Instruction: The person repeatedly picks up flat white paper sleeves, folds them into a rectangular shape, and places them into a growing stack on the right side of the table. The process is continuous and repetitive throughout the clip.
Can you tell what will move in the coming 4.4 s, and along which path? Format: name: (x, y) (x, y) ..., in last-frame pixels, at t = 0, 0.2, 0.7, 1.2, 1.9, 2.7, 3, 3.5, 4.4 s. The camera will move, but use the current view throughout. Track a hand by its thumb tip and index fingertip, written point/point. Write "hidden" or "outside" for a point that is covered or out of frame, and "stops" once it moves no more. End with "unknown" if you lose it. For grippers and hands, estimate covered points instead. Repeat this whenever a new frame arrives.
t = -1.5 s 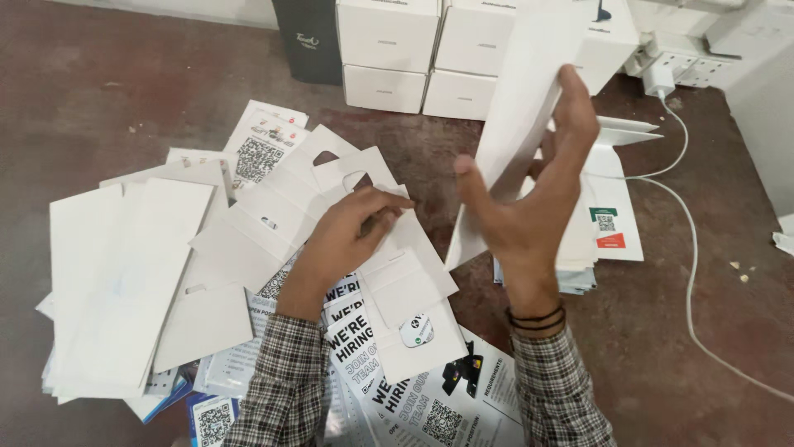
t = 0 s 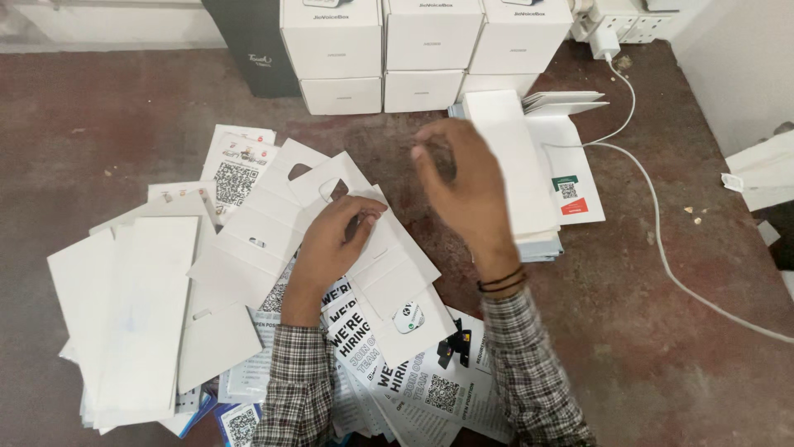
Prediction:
white paper sleeve with blue marks: (149, 315) (149, 315) (145, 316) (157, 314) (197, 263) (319, 201) (352, 176) (369, 178) (406, 150)
white paper sleeve: (84, 304) (84, 304) (84, 304) (84, 304) (84, 304) (136, 317) (169, 296) (267, 265) (306, 231)
loose pile of white paper sleeves: (114, 329) (114, 329) (114, 329) (114, 329) (114, 329) (116, 346) (156, 308) (199, 277) (198, 269)
left hand: (374, 220)/(380, 210) (347, 203)/(354, 192) (200, 231)/(151, 211) (209, 236)/(135, 227) (206, 192)/(146, 179) (150, 244)/(77, 251) (205, 222)/(145, 220) (317, 200)/(269, 177) (357, 185)/(308, 145)
right hand: (416, 152)/(423, 139) (352, 190)/(353, 182) (331, 223)/(331, 215) (331, 224)/(332, 214) (324, 220)/(324, 209) (329, 202)/(335, 168) (365, 176)/(367, 157) (380, 175)/(380, 159) (423, 153)/(411, 136)

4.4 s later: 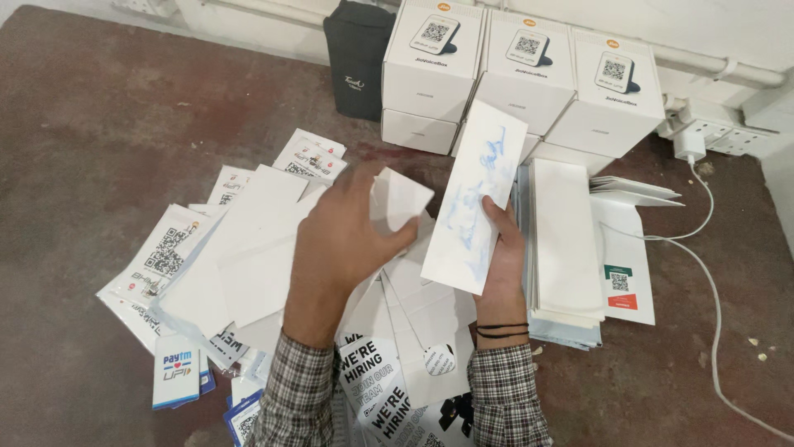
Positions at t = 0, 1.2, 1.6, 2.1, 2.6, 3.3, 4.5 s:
white paper sleeve with blue marks: (474, 196) (400, 207) (372, 248) (367, 237) (356, 217) (453, 189) (531, 170)
white paper sleeve: (366, 248) (364, 237) (360, 251) (358, 239) (351, 220) (449, 192) (529, 174)
left hand: (418, 216)/(384, 167) (313, 185)/(359, 162) (296, 193)/(342, 164) (290, 203)/(339, 164) (304, 195)/(363, 165) (428, 210)/(435, 187) (454, 251)/(471, 216)
right hand: (487, 202)/(478, 182) (413, 250)/(401, 185) (379, 248)/(374, 216) (455, 213)/(433, 213) (375, 255)/(389, 215) (476, 216)/(474, 197) (472, 203)/(563, 164)

